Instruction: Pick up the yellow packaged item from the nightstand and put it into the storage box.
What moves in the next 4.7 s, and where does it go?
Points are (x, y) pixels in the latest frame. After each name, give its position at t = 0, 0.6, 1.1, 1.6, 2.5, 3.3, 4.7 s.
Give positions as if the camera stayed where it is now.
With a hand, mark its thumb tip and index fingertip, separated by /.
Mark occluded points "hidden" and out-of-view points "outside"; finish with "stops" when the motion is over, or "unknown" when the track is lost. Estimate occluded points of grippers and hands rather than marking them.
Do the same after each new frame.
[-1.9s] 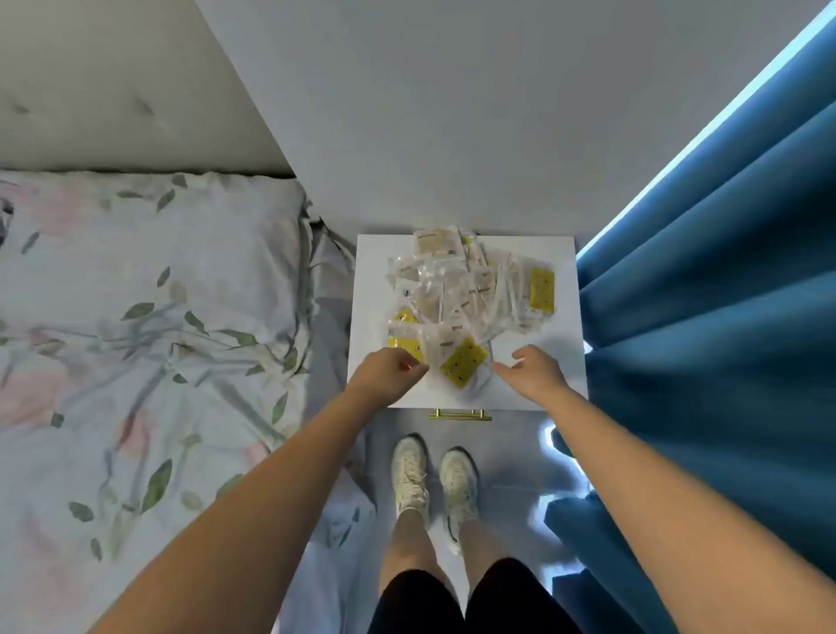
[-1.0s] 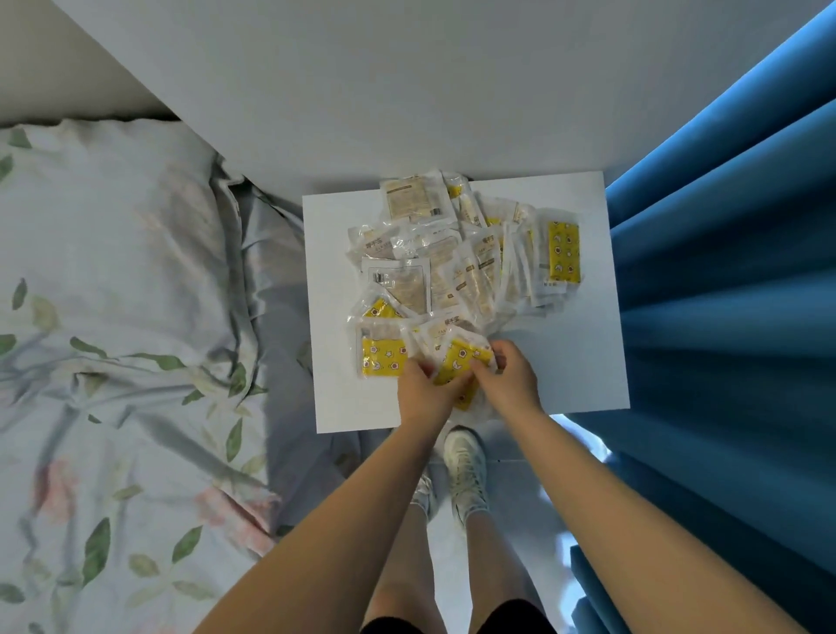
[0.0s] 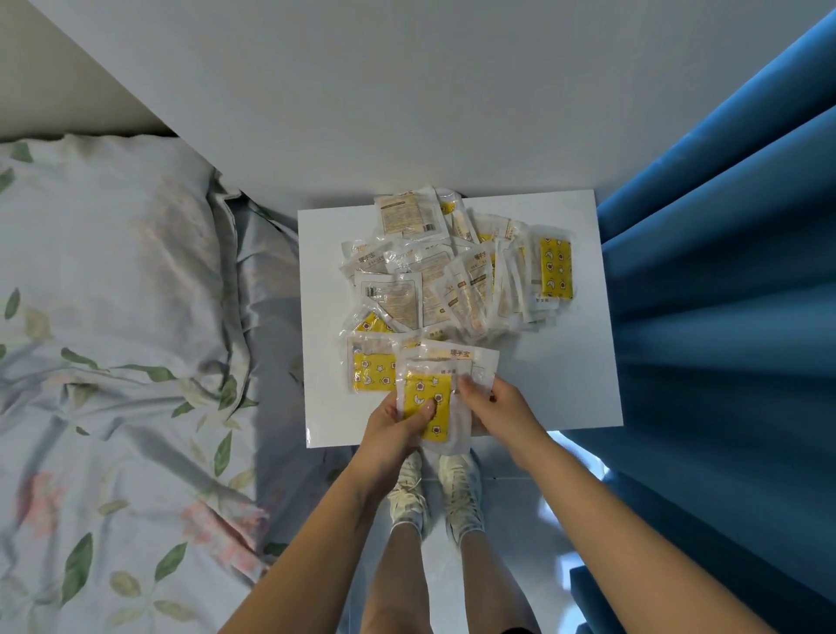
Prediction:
yellow patterned packets in clear wrappers: (431, 405) (405, 411) (436, 360) (441, 370) outside hidden hidden
packets with beige printed backs: (473, 370) (475, 404) (523, 408) (531, 410) outside hidden hidden
left hand: (435, 405)/(440, 392) (410, 405)/(412, 403) (445, 356)/(430, 381) (447, 364)/(440, 385) outside unknown
right hand: (456, 373)/(451, 373) (475, 390)/(468, 389) (534, 390)/(526, 386) (541, 393)/(534, 385) unknown

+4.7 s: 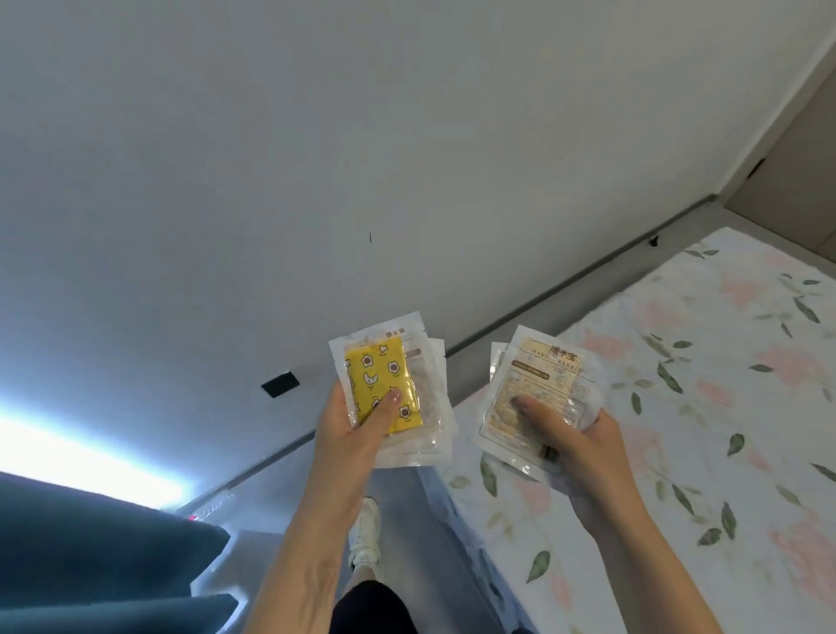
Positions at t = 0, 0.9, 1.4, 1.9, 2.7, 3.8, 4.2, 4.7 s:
yellow patterned packets in clear wrappers: (389, 390) (393, 167) (550, 94) (645, 62) (752, 33) outside outside outside
packets with beige printed backs: (538, 401) (470, 198) (610, 117) (706, 88) (821, 37) outside outside outside
left hand: (397, 385)/(387, 357) (395, 166)/(396, 149) (554, 91)/(554, 81) (651, 57)/(649, 52) (757, 31)/(758, 24) outside outside outside
right hand: (516, 397)/(514, 379) (458, 191)/(470, 190) (602, 113)/(608, 110) (698, 83)/(703, 84) (814, 32)/(817, 35) outside outside outside

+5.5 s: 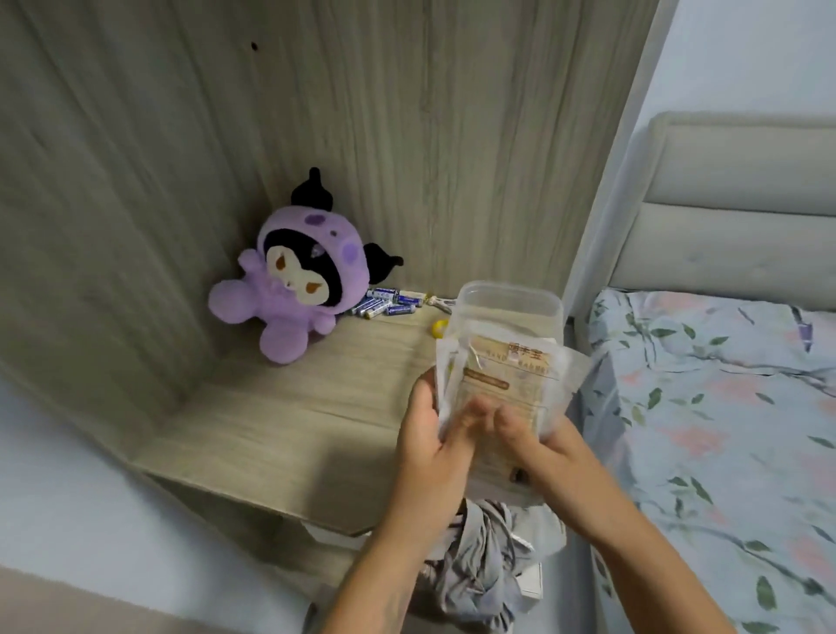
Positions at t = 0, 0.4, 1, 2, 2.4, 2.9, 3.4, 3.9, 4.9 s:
packets with beige printed backs: (507, 399) (505, 347) (495, 320) (492, 376) (485, 393) (456, 390) (465, 392) (465, 392) hidden
clear plastic storage box: (507, 327) (507, 327) (507, 327) (507, 327) (499, 360) (475, 359) (467, 352) (477, 362) hidden
left hand: (493, 396)/(480, 364) (500, 366)/(509, 327) (501, 338)/(492, 273) (489, 358)/(490, 338) (460, 358)/(480, 336) (410, 376)/(442, 329) (427, 361)/(451, 355) (693, 456)/(698, 452) unknown
right hand: (486, 398)/(451, 395) (492, 357)/(532, 312) (484, 355)/(492, 315) (491, 393)/(489, 370) (484, 398)/(495, 392) (472, 394)/(467, 375) (532, 347)/(525, 327) outside unknown

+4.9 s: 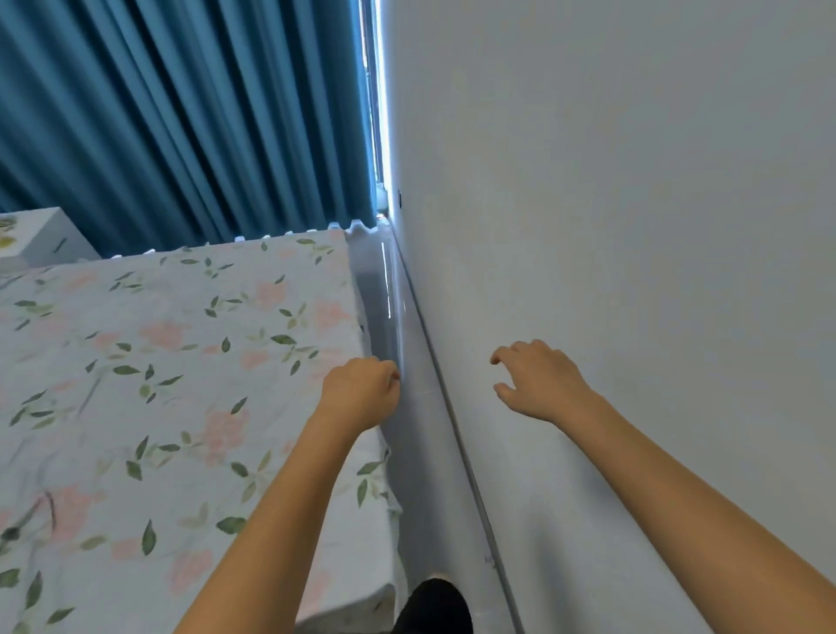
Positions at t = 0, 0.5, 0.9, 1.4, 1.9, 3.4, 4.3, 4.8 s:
left hand: (394, 374)/(394, 369) (383, 244)/(381, 242) (343, 180)/(341, 182) (349, 139)/(348, 142) (328, 119)/(327, 122) (184, 110)/(180, 115) (35, 125)/(31, 131) outside
right hand: (495, 377)/(491, 353) (444, 251)/(438, 241) (396, 186)/(393, 179) (391, 138)/(392, 135) (366, 117)/(366, 117) (200, 100)/(193, 102) (52, 114)/(46, 119) outside

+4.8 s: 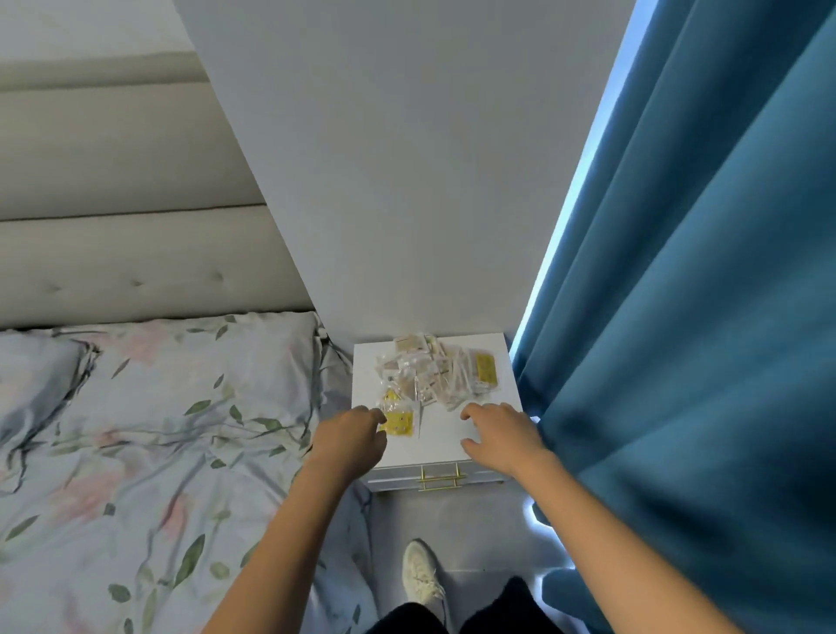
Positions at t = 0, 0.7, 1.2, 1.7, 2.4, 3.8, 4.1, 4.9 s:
yellow patterned packets in clear wrappers: (483, 370) (483, 370) (486, 366) (498, 375) (438, 396) (383, 417) (370, 431) (362, 433)
left hand: (381, 426)/(385, 410) (416, 379)/(422, 378) (426, 390)/(432, 389) (440, 388)/(446, 386) (435, 381)/(423, 364) (385, 404)/(388, 408) (370, 417)/(376, 421) (361, 420)/(366, 420)
right hand: (462, 433)/(460, 408) (481, 361)/(490, 357) (474, 366)/(495, 362) (490, 369)/(497, 371) (469, 369)/(495, 359) (403, 408)/(398, 390) (389, 432)/(392, 394) (387, 418)/(397, 411)

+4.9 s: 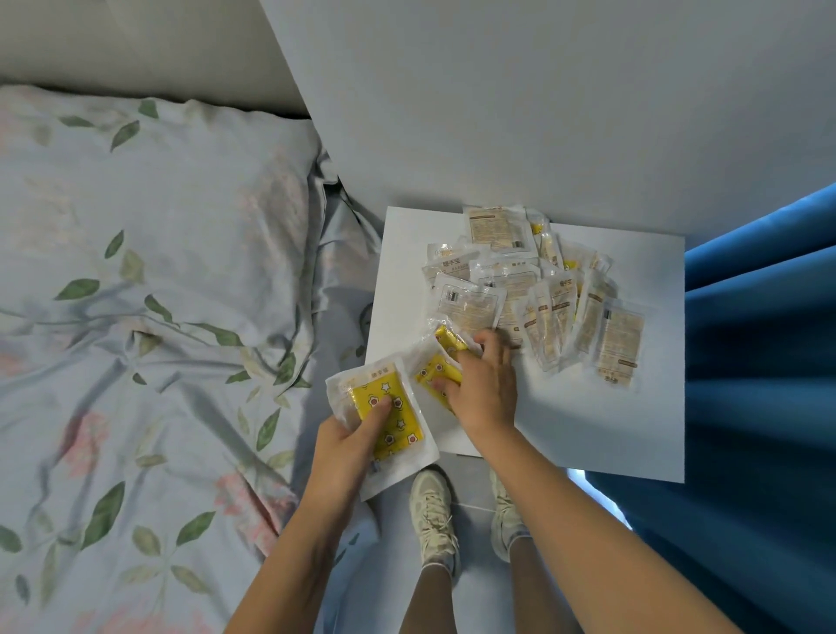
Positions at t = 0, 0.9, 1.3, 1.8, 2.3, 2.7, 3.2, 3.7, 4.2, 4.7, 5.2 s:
yellow patterned packets in clear wrappers: (384, 421) (167, 627) hidden hidden hidden hidden hidden hidden hidden hidden hidden
yellow patterned packets in clear wrappers: (440, 376) (464, 615) hidden hidden hidden hidden hidden hidden hidden hidden hidden
left hand: (387, 400)/(396, 400) outside/(21, 493) unknown
right hand: (433, 374)/(452, 360) (440, 489)/(432, 411) unknown

